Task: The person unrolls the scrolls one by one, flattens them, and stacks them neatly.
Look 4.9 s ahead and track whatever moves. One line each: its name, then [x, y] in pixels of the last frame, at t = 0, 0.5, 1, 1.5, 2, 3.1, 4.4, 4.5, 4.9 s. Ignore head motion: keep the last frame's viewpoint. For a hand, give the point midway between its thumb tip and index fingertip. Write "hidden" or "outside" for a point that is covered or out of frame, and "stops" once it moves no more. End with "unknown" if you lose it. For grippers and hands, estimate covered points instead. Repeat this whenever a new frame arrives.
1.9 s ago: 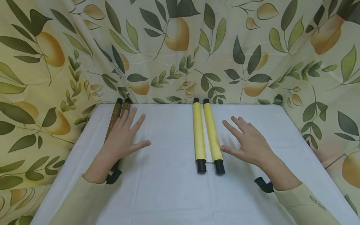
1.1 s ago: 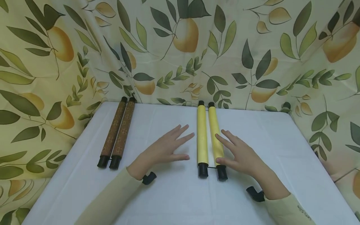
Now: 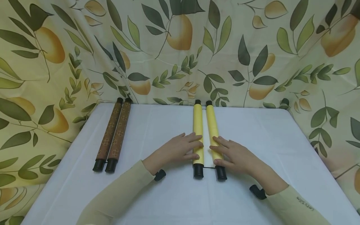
left hand: [208, 152] [209, 153] [208, 153] [206, 153] [204, 153] [200, 152] [195, 149] stops
right hand: [218, 154] [219, 154] [220, 153] [222, 152] [224, 152] [228, 152] [234, 152] stops

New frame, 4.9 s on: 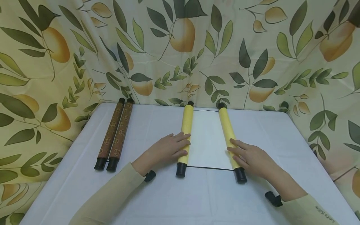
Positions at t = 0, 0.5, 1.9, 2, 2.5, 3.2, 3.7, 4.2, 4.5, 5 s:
left hand: [195, 148] [193, 149] [187, 148] [187, 148] [185, 148] [183, 147] [180, 147] [181, 145] [181, 148] [178, 147]
right hand: [236, 153] [239, 153] [243, 155] [243, 154] [244, 155] [245, 154] [247, 154] [250, 155] [251, 155] [253, 155]

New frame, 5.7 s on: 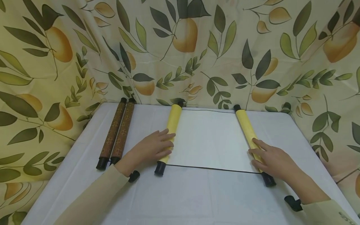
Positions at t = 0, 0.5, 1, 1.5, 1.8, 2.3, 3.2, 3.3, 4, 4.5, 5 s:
left hand: [178, 149] [177, 149] [176, 148] [174, 150] [173, 148] [171, 146] [166, 145] [166, 145] [163, 144] [159, 142] [155, 143]
right hand: [256, 157] [258, 156] [260, 155] [262, 155] [263, 156] [266, 156] [273, 158] [273, 158] [272, 160] [271, 159] [258, 150]

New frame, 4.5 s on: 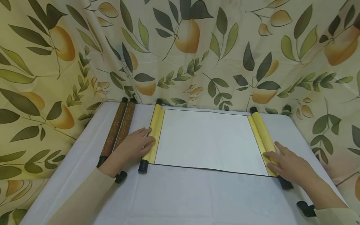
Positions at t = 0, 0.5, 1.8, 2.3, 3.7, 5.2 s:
yellow scroll with black ends: [209, 140] [216, 142] stops
brown patterned scroll: [120, 131] [120, 131] [120, 131] [120, 135] [201, 127] [204, 130]
left hand: [160, 142] [156, 143] [119, 128] [124, 136] [206, 126] [206, 126]
right hand: [271, 160] [258, 151] [137, 124] [132, 129] [207, 127] [212, 127]

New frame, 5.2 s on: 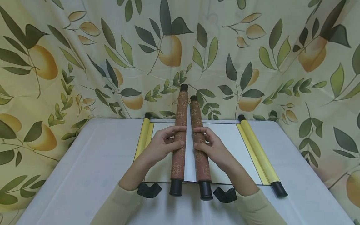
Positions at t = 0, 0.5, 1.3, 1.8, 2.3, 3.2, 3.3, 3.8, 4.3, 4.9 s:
left hand: [192, 135] [191, 135] [189, 134] [188, 134] [187, 133] [185, 132] [185, 132] [184, 131] [183, 130] [182, 130]
right hand: [200, 136] [201, 136] [202, 134] [203, 134] [204, 134] [206, 133] stops

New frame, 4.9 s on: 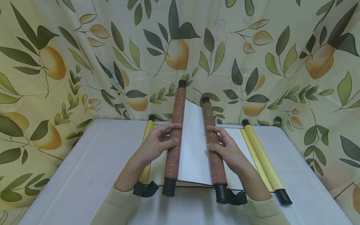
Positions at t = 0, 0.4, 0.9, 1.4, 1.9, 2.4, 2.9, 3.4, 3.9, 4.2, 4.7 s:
left hand: [187, 133] [186, 133] [184, 131] [183, 130] [183, 130] [182, 130] [180, 129] [179, 127] [177, 126] stops

